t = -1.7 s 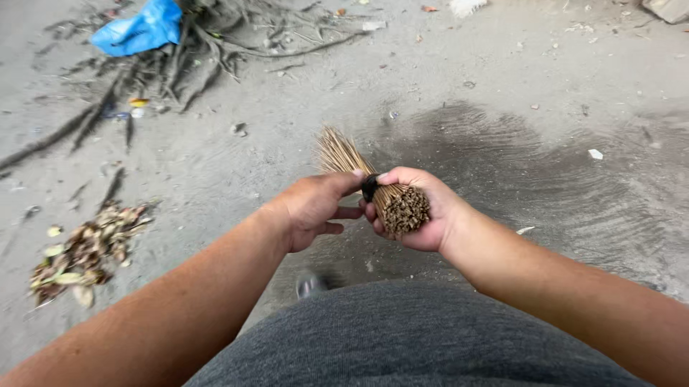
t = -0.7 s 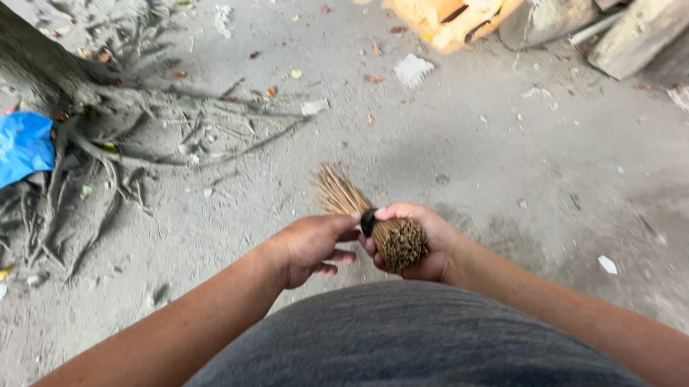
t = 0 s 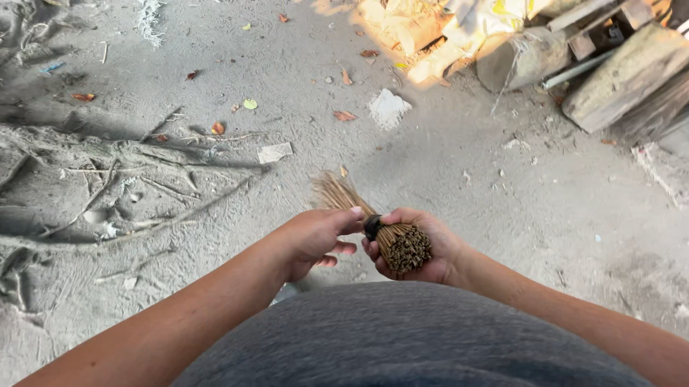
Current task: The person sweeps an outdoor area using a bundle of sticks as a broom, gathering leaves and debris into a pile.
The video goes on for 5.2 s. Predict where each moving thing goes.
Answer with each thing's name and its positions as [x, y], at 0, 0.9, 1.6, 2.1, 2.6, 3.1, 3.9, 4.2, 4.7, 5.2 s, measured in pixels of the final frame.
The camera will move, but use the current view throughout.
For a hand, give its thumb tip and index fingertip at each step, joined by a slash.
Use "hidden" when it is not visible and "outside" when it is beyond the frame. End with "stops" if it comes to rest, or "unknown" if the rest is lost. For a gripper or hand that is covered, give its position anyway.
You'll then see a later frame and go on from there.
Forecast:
stick bundle broom: [375, 226] [308, 81] [214, 24] outside outside outside outside outside outside outside
left hand: [358, 211]/[367, 224] [208, 42]/[219, 64] [172, 6]/[181, 30] outside/[134, 17] outside/[70, 2] outside outside outside outside outside
right hand: [383, 222]/[365, 231] [306, 70]/[295, 77] [219, 20]/[222, 29] outside/[148, 8] outside outside outside [259, 1]/[275, 15] outside outside

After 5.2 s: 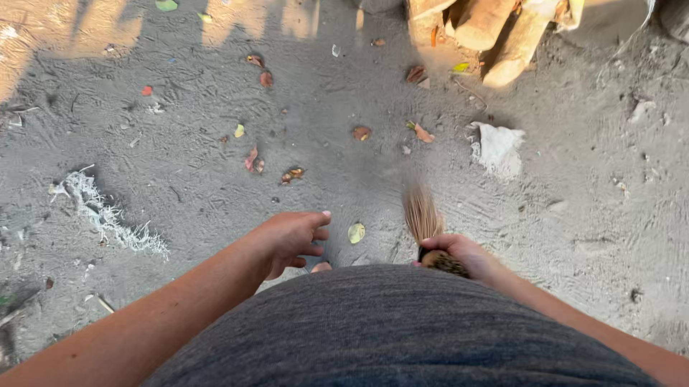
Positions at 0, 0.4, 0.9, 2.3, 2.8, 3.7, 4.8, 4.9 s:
stick bundle broom: [426, 230] [315, 169] [363, 116] [488, 17] [464, 2] [384, 19] [176, 65] [171, 88]
left hand: [326, 214]/[322, 223] [254, 184]/[262, 195] [281, 129]/[286, 143] outside/[375, 24] outside/[347, 29] [304, 48]/[305, 73] [112, 200]/[134, 202] [101, 186]/[124, 190]
right hand: [423, 238]/[420, 246] [337, 165]/[326, 183] [391, 129]/[382, 142] [511, 28]/[505, 27] [487, 8]/[485, 18] [365, 6]/[370, 15] [191, 68]/[202, 71] [201, 79]/[214, 101]

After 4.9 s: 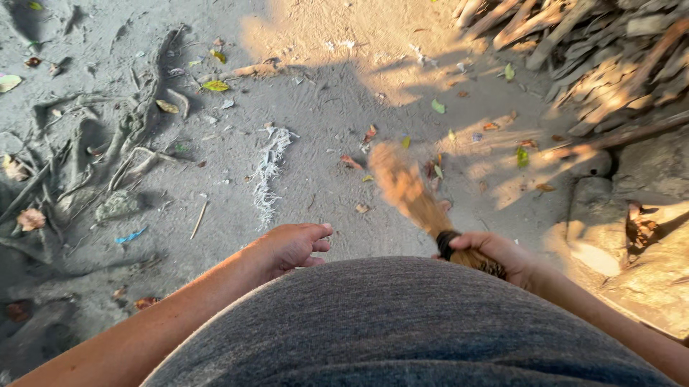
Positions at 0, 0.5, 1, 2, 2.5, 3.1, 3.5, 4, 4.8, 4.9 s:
stick bundle broom: [428, 217] [426, 161] [459, 119] [495, 108] [475, 57] [506, 57] [540, 71] [615, 71] [599, 21] [623, 23]
left hand: [328, 228]/[327, 231] [320, 211]/[320, 191] [391, 100]/[384, 116] [454, 70]/[447, 89] [422, 47]/[415, 68] outside/[452, 13] outside/[500, 16] outside/[558, 15] outside outside
right hand: [457, 241]/[440, 249] [437, 187]/[440, 193] [462, 144]/[461, 149] [483, 112]/[477, 119] [482, 63]/[474, 75] [505, 64]/[502, 81] [561, 81]/[551, 91] [618, 69]/[608, 88] [617, 28]/[608, 45] [631, 27]/[624, 44]

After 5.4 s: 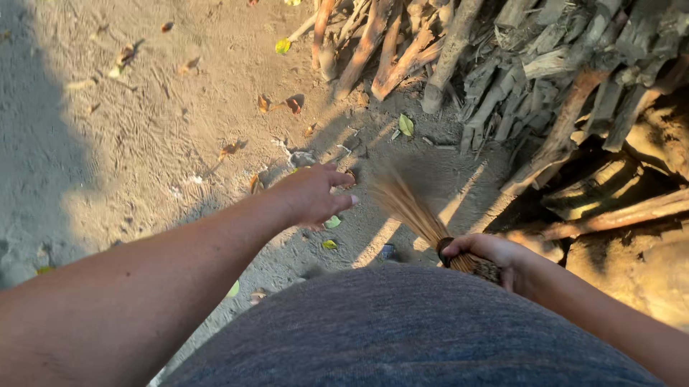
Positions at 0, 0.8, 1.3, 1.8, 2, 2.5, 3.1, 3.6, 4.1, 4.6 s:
stick bundle broom: [431, 230] [427, 152] [385, 173] [270, 169] [300, 226] [148, 186] [161, 249] [156, 372] [90, 283] [143, 200]
left hand: [354, 199]/[351, 179] [318, 237]/[313, 230] [294, 251]/[293, 245] [222, 284]/[229, 275] [190, 302]/[200, 291] [130, 378]/[148, 363] outside outside [37, 381]/[59, 374] [31, 299]/[56, 296]
right hand: [444, 252]/[445, 263] [445, 166]/[445, 170] [403, 180]/[407, 181] [284, 162]/[288, 171] [290, 215]/[296, 221] [155, 183]/[163, 183] [171, 248]/[198, 239] [158, 343]/[176, 345] [93, 259]/[117, 263] [142, 174]/[160, 178]

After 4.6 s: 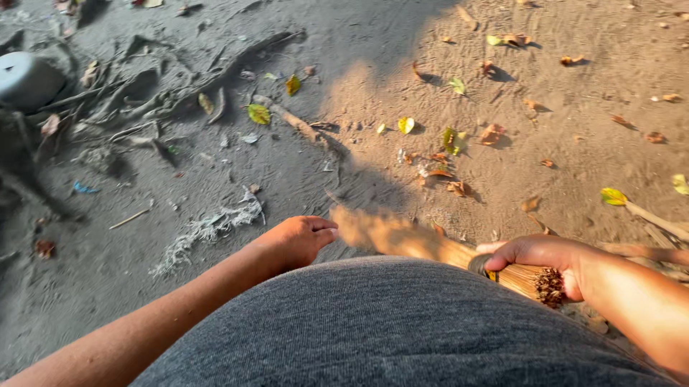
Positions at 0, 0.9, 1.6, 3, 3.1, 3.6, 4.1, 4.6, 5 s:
stick bundle broom: [452, 254] [276, 129] [179, 17] [264, 1] outside [330, 14] [313, 73] outside [434, 70]
left hand: [337, 233]/[337, 232] [171, 126]/[182, 133] [111, 85]/[125, 94] outside outside outside outside outside outside
right hand: [495, 266]/[480, 255] [327, 141]/[326, 145] [190, 34]/[190, 45] [266, 15]/[274, 25] [263, 14]/[274, 19] [304, 38]/[304, 48] [325, 60]/[324, 76] outside/[382, 16] [449, 58]/[439, 69]

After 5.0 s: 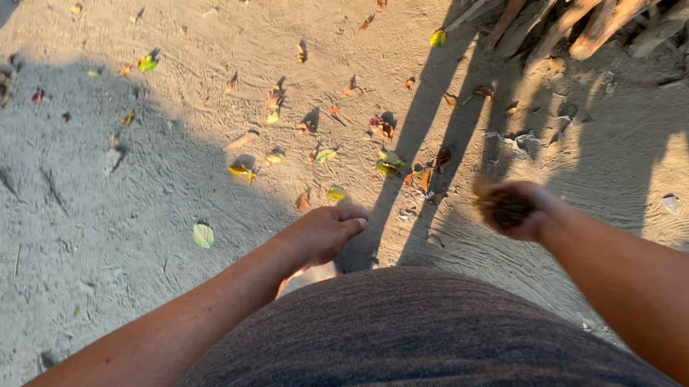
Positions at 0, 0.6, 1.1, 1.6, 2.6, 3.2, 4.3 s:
stick bundle broom: [503, 204] [469, 148] [314, 75] [531, 85] [620, 7] [598, 5] outside
left hand: [364, 223]/[366, 219] [316, 126]/[325, 132] [290, 86]/[298, 97] [374, 37]/[378, 47] outside outside outside
right hand: [493, 188]/[488, 198] [464, 142]/[463, 151] [332, 79]/[333, 94] [537, 77]/[532, 94] [611, 7]/[610, 16] outside/[596, 15] outside

